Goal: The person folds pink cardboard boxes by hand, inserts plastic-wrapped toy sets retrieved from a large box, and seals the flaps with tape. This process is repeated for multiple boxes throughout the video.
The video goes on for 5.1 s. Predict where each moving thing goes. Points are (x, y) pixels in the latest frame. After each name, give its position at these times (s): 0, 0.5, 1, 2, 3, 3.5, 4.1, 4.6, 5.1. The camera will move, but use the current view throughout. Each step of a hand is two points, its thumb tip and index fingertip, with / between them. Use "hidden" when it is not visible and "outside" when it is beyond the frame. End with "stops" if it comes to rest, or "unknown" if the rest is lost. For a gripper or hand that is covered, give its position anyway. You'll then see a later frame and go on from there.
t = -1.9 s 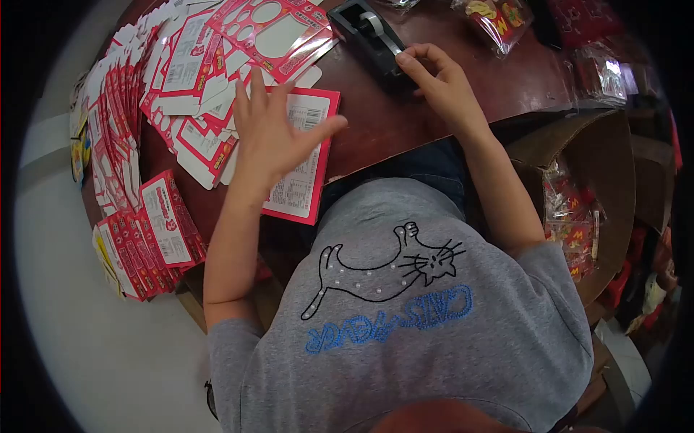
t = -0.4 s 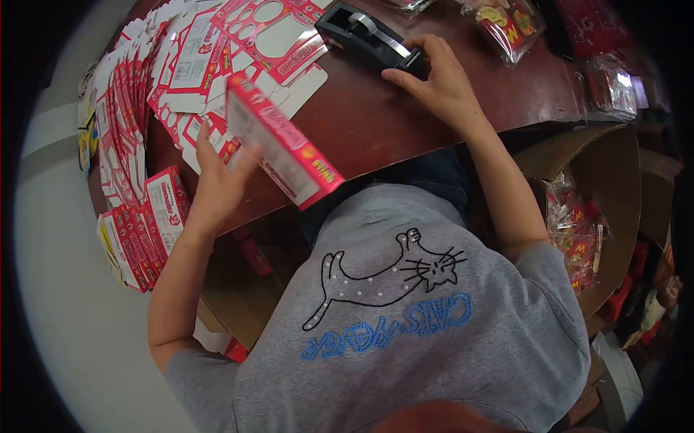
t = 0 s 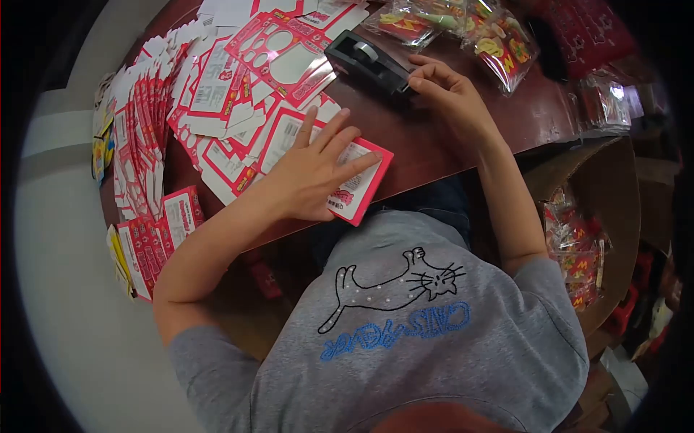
pink cardboard box: (323, 165) (326, 174) (318, 178) (178, 231) stops
pink cardboard box: (282, 56) (282, 56) (282, 56) (232, 169) (356, 170) (350, 181) (345, 185) (336, 190) (310, 183)
plastic-wrapped toy set: hidden hidden hidden (452, 7) (452, 7) (452, 7) (452, 7) (452, 7) (486, 33)
left hand: (332, 204)/(376, 155) (359, 215)/(375, 158) (353, 209)/(367, 167) (178, 174)/(201, 145) (349, 204)/(357, 189) (327, 182)/(278, 123) (297, 166)/(272, 140) (278, 152)/(276, 146) (240, 175)/(230, 170)
right hand: (415, 80)/(411, 81) (410, 153)/(397, 141) (390, 154)/(393, 140) (295, 228)/(273, 214) (372, 128)/(378, 86) (371, 134)/(360, 121) (355, 133)/(342, 120) (315, 142)/(317, 128) (440, 82)/(454, 26)

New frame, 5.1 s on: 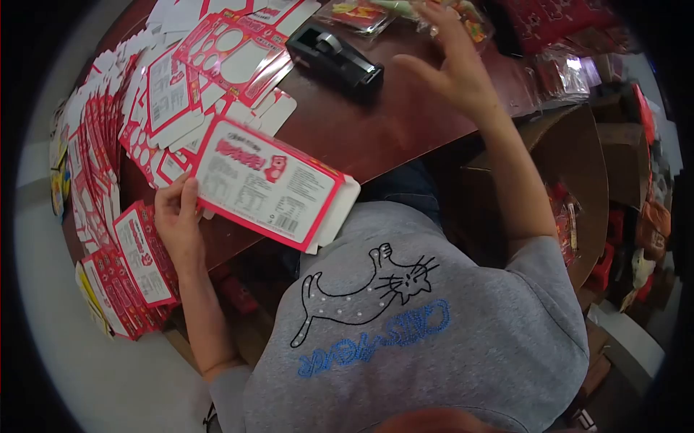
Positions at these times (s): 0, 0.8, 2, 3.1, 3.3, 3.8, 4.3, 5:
pink cardboard box: (271, 184) (282, 167) (310, 206) (266, 174) (266, 169) (292, 175) (287, 172) (280, 160)
plastic-wrapped toy set: (439, 16) (415, 77) hidden hidden hidden hidden hidden hidden
left hand: (198, 185)/(187, 182) (303, 210)/(254, 132) (245, 159)/(238, 143) (298, 163)/(252, 118) (295, 168)/(264, 112) (314, 208)/(341, 154) (310, 206)/(324, 150) (290, 214)/(330, 172)
right hand: (401, 63)/(415, 6) (493, 79)/(483, 50) (342, 128)/(328, 104) (370, 66)/(366, 66) (382, 86)/(379, 88) (363, 148)/(349, 137) (359, 137)/(366, 119) (388, 100)/(390, 99)

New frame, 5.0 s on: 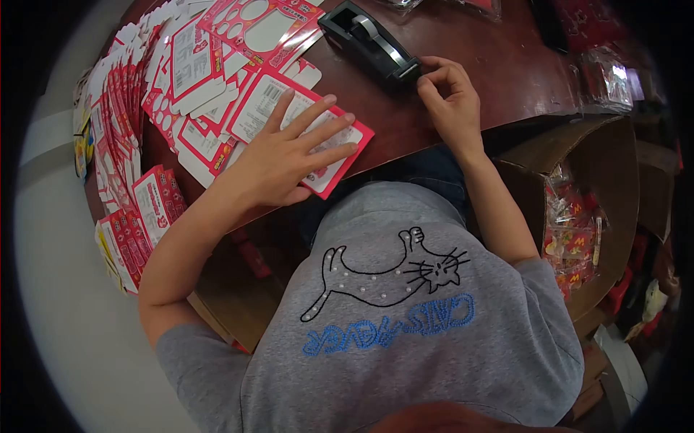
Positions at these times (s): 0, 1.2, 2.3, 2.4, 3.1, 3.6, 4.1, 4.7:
pink cardboard box: (298, 132) (139, 198) (143, 219) stops
pink cardboard box: (264, 29) (264, 29) (210, 100) (227, 113) (323, 120) (345, 151) (335, 166) (333, 169)
left hand: (305, 188)/(350, 149) (157, 155)/(123, 147) (170, 160)/(167, 136) (196, 171)/(188, 142) (277, 133)/(261, 115) (287, 177)/(260, 142) (257, 153)/(240, 120) (240, 144)/(240, 137)
right hand: (418, 78)/(421, 77) (255, 112)/(238, 78) (220, 77)/(234, 51) (219, 96)/(227, 78) (323, 134)/(325, 105) (326, 95)/(320, 59) (319, 114)/(306, 91) (291, 103)/(297, 97)

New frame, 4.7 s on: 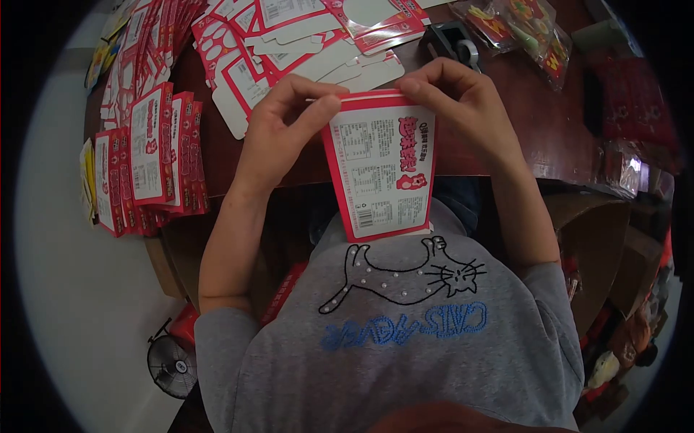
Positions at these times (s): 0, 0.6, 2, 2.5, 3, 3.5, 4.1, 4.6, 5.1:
pink cardboard box: (382, 165) (340, 113) (301, 159) (388, 179) (398, 181) (403, 173) (416, 177) (387, 134) (386, 150)
black tape dispenser: (453, 49) (453, 49) (453, 49) (453, 49) (453, 49) (453, 49) (453, 49) (463, 71) (476, 71)
left hand: (334, 101)/(331, 94) (282, 156)/(343, 97) (330, 205)/(280, 129) (351, 141)/(335, 98) (367, 119)/(361, 106) (361, 91)/(355, 91) (384, 135)/(384, 111) (384, 72)/(360, 22) (406, 161)/(430, 104)
right hand: (408, 88)/(407, 85) (528, 41)/(529, 16) (367, 140)/(404, 66) (446, 142)/(436, 97) (434, 124)/(422, 111) (430, 119)/(427, 103) (459, 131)/(449, 118) (487, 106)/(489, 95) (490, 120)/(488, 119)

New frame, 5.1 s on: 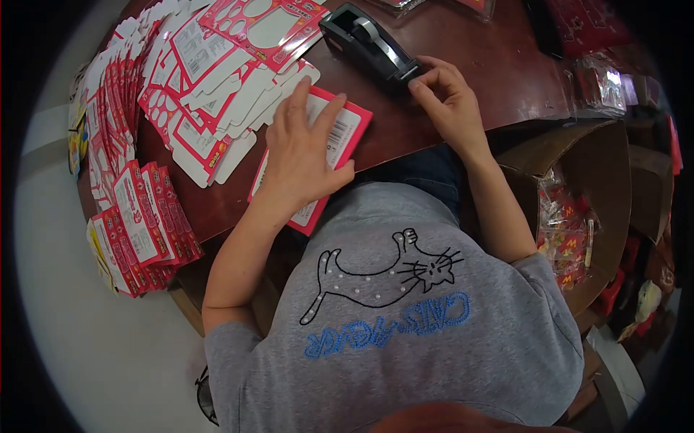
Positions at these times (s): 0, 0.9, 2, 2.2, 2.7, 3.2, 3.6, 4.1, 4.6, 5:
pink cardboard box: (310, 159) (311, 159) (312, 149) (311, 150) (148, 176) (126, 222) stops
pink cardboard box: (266, 28) (266, 28) (266, 28) (266, 28) (266, 28) (254, 19) (201, 54) (241, 110) (330, 137) (328, 158)
left hand: (342, 160)/(341, 97) (331, 195)/(347, 141) (349, 193)/(369, 139) (346, 193)/(369, 148) (210, 131)/(161, 101) (179, 121)/(150, 108) (181, 46)/(195, 43) (175, 147)/(215, 93) (309, 164)/(322, 145) (277, 139)/(258, 105)
right hand: (412, 87)/(412, 86) (387, 116)/(397, 101) (398, 150)/(385, 136) (387, 153)/(377, 126) (328, 102)/(327, 67) (228, 45)/outside (219, 62)/(213, 14) (277, 80)/(281, 49) (343, 113)/(351, 62) (339, 99)/(331, 78)

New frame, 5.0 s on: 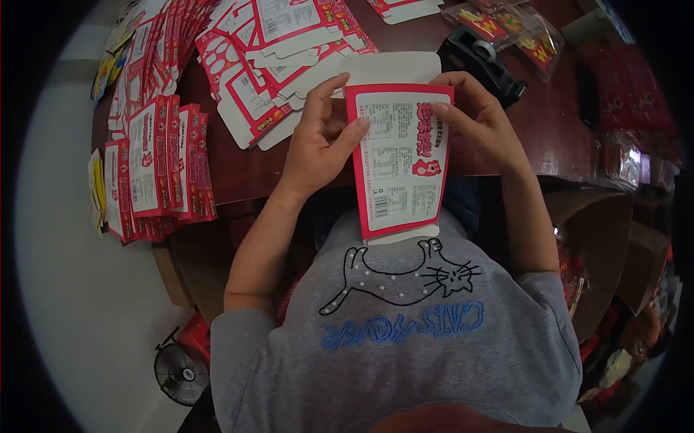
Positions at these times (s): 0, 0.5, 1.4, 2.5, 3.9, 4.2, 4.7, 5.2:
pink cardboard box: (399, 157) (396, 165) (341, 92) (384, 114) (399, 174) (363, 134) (361, 132) (378, 139)
black tape dispenser: (483, 65) (483, 65) (483, 65) (483, 65) (483, 65) (487, 67) (493, 77) (493, 77)
plastic-wrapped toy set: hidden hidden outside (406, 59) hidden hidden hidden hidden
left hand: (366, 122)/(352, 84) (344, 93)/(347, 95) (305, 136)/(313, 69) (408, 149)/(319, 60) (379, 140)/(374, 123) (375, 63)/(364, 26) (400, 145)/(407, 83) (390, 179)/(444, 148)
right hand: (437, 109)/(429, 88) (422, 95)/(414, 80) outside (439, 115)/(459, 53) (452, 152)/(441, 130) (507, 102)/(530, 76) (510, 107)/(504, 105) (482, 146)/(474, 132)

